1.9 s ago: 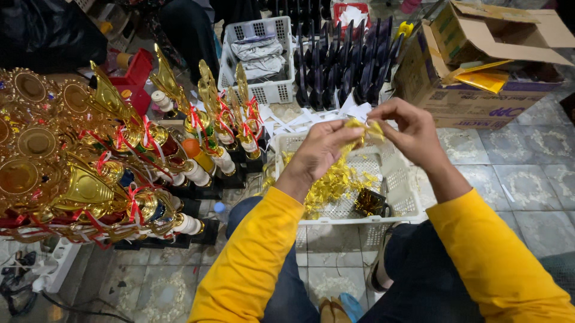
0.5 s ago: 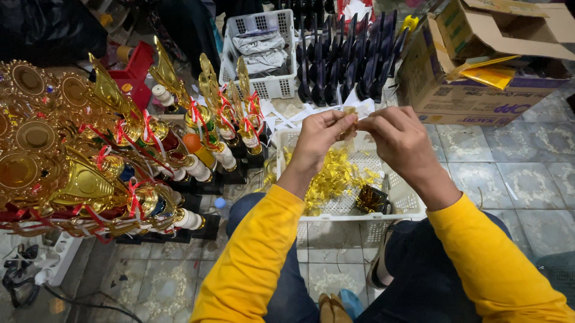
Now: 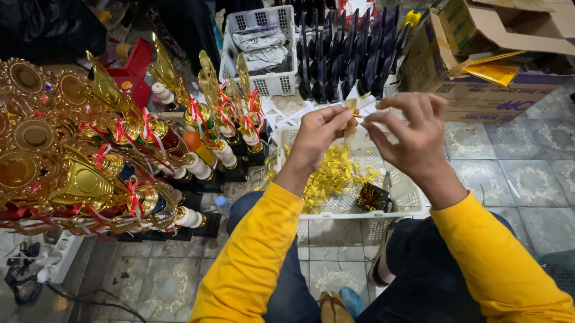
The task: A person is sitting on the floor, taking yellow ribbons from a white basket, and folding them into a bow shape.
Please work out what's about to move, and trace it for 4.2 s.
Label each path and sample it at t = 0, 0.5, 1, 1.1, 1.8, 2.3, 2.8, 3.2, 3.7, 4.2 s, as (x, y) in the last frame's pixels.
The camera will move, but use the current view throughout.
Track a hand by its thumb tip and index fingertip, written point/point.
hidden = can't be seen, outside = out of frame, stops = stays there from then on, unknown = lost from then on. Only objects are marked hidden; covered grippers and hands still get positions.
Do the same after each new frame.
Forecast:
small gold ribbon bow: (350, 117) (346, 121) (354, 115) (354, 116) (361, 103) (369, 121) (356, 109) (375, 136) (355, 112) (349, 118)
left hand: (354, 118)/(355, 119) (346, 130)/(349, 133) (352, 123)/(354, 121) (345, 122)/(357, 119) (360, 116)/(357, 114) (356, 116)/(358, 104) (356, 123)/(357, 115) (355, 122)/(364, 125) (354, 118)/(356, 114) (341, 119)/(342, 106)
right hand: (370, 124)/(372, 119) (360, 124)/(359, 132) (358, 117)/(365, 119) (360, 118)/(364, 118) (368, 107)/(378, 116) (377, 130)/(369, 128) (364, 114)/(371, 118) (372, 131)/(362, 132) (361, 116)/(367, 121) (351, 132)/(352, 131)

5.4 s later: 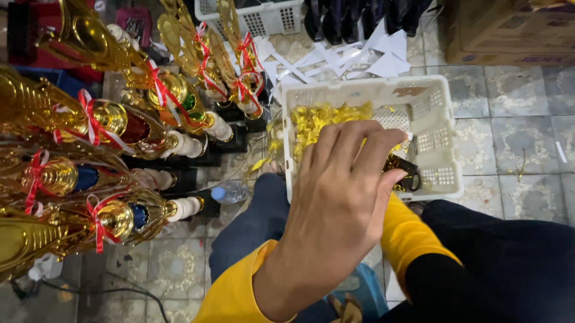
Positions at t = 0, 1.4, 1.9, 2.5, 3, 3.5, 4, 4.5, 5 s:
white plastic basket of gold bows: (370, 139) (370, 139) (370, 139) (370, 139) (370, 139) (369, 142) (390, 134) (469, 130) (464, 128)
long gold ribbon strip: (261, 162) (261, 162) (261, 162) (261, 162) (261, 162) (261, 162) (261, 162) (261, 162) (284, 142)
left hand: (400, 177)/(401, 143) (383, 183)/(378, 154) (390, 178)/(386, 154) (369, 181)/(366, 160) (365, 167)/(357, 147) (339, 159)/(332, 146) (310, 152)/(303, 141) (262, 171)/(254, 161) (266, 187)/(259, 179)
right hand: (362, 143)/(364, 123) (364, 132)/(366, 103) (358, 134)/(349, 129) (375, 134)/(364, 117) (385, 134)/(387, 107) (314, 211)/(309, 206) (327, 200)/(319, 191) (373, 180)/(389, 157) (270, 162)/(269, 147)

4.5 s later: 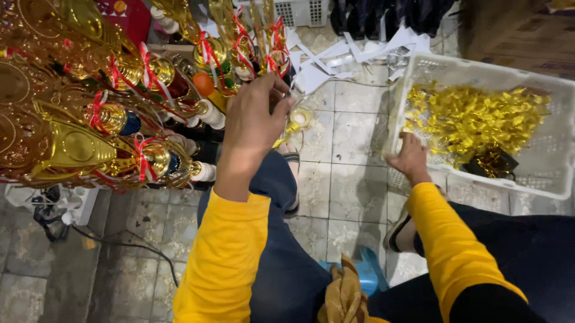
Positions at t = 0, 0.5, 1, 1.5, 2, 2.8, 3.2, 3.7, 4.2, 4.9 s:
white plastic basket of gold bows: (481, 124) (476, 123) (476, 123) (476, 123) (476, 123) (476, 123) (476, 123) (476, 123) (476, 123) (442, 127)
long gold ribbon strip: (287, 133) (309, 112) (332, 89) (398, 89) (442, 60) (271, 52) (426, 182) (500, 78) (473, 45) (420, 22)
left hand: (294, 107)/(289, 99) (297, 121)/(291, 115) (325, 115)/(318, 99) (356, 108)/(360, 111) (245, 62)/(237, 32) (193, 69)/(180, 35) (428, 164)/(442, 159) (471, 91)/(463, 68) (449, 71)/(452, 68) (409, 48)/(402, 53)
right hand: (385, 162)/(402, 142) (290, 137)/(289, 124) (338, 96)/(329, 90) (443, 91)/(427, 83) (570, 75)/outside outside (445, 174)/(417, 132) (472, 110)/(457, 123) (451, 140)/(448, 137) (417, 188)/(393, 173)

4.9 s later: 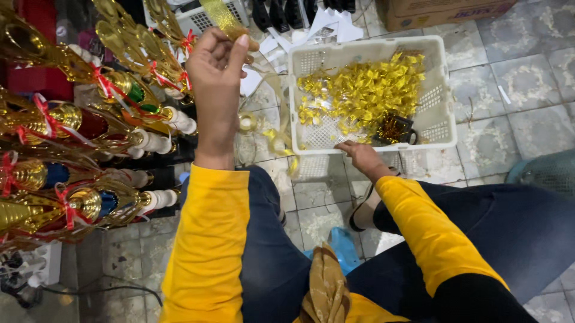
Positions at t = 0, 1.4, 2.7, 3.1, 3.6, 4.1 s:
white plastic basket of gold bows: (371, 96) (363, 109) stops
long gold ribbon strip: (225, 20) (204, 24) (187, 44) (205, 51) (199, 47) (204, 52)
left hand: (245, 42)/(241, 49) (227, 44)/(210, 26) (211, 66)/(194, 49) (233, 62)/(222, 47) (225, 66)/(221, 61) (228, 64)/(222, 61)
right hand: (360, 160)/(335, 152) (242, 80)/(218, 28) (255, 101)/(228, 76) (245, 97)/(220, 75) (260, 84)/(266, 67) (265, 77)/(264, 58)

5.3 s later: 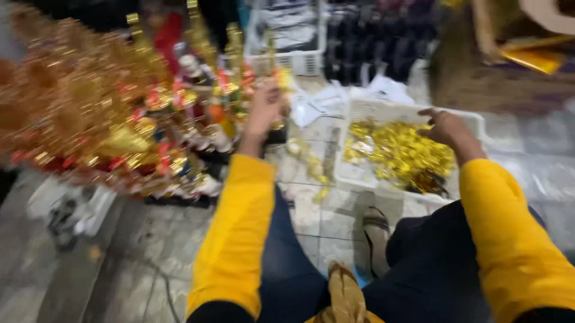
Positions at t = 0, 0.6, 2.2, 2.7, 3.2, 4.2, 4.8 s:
long gold ribbon strip: (282, 83) (292, 78) (298, 76) (305, 79) (322, 79) (318, 91) (333, 73)
black-handled scissors: hidden hidden (443, 191) (443, 191) (443, 191) (450, 179) (471, 176)
left hand: (290, 100)/(291, 86) (299, 96)/(295, 91) (302, 93)/(298, 92) (307, 96)/(304, 91) (324, 101)/(318, 99) (319, 113)/(320, 113) (336, 98)/(335, 100)
right hand: (415, 139)/(418, 120) (417, 161)/(431, 143) unknown

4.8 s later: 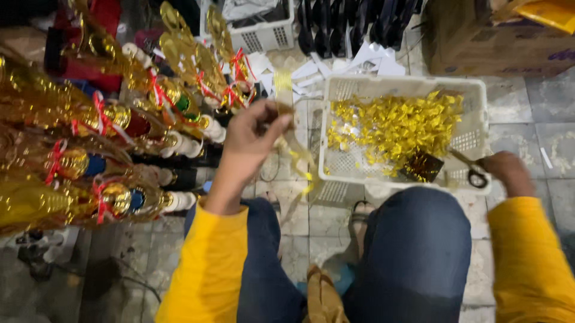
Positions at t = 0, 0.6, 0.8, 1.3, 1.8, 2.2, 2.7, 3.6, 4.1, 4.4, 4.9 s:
long gold ribbon strip: (284, 92) (400, 192) (393, 174) (298, 111) (355, 69) (360, 66) (344, 71) (323, 61) (317, 69) (319, 75) (324, 73)
black-handled scissors: (471, 166) (424, 188) (405, 197) (383, 306) hidden hidden hidden hidden hidden hidden hidden
left hand: (291, 126)/(291, 127) (405, 203)/(413, 195) (390, 192)/(394, 187) (304, 139)/(307, 136) (361, 102)/(364, 102) (357, 99)/(358, 98) (345, 97)/(343, 93) (329, 76)/(320, 73) (320, 69)/(312, 74) (329, 80)/(315, 72) (327, 83)/(328, 79)
right hand: (484, 169)/(490, 174) (465, 214)/(453, 201) (413, 235)/(427, 209) outside/(391, 315) (413, 157)/(409, 159) (378, 164)/(378, 162) (382, 152)/(383, 151) (344, 80)/(345, 65) (326, 95)/(331, 76) (333, 92)/(336, 96) (320, 94)/(325, 89)

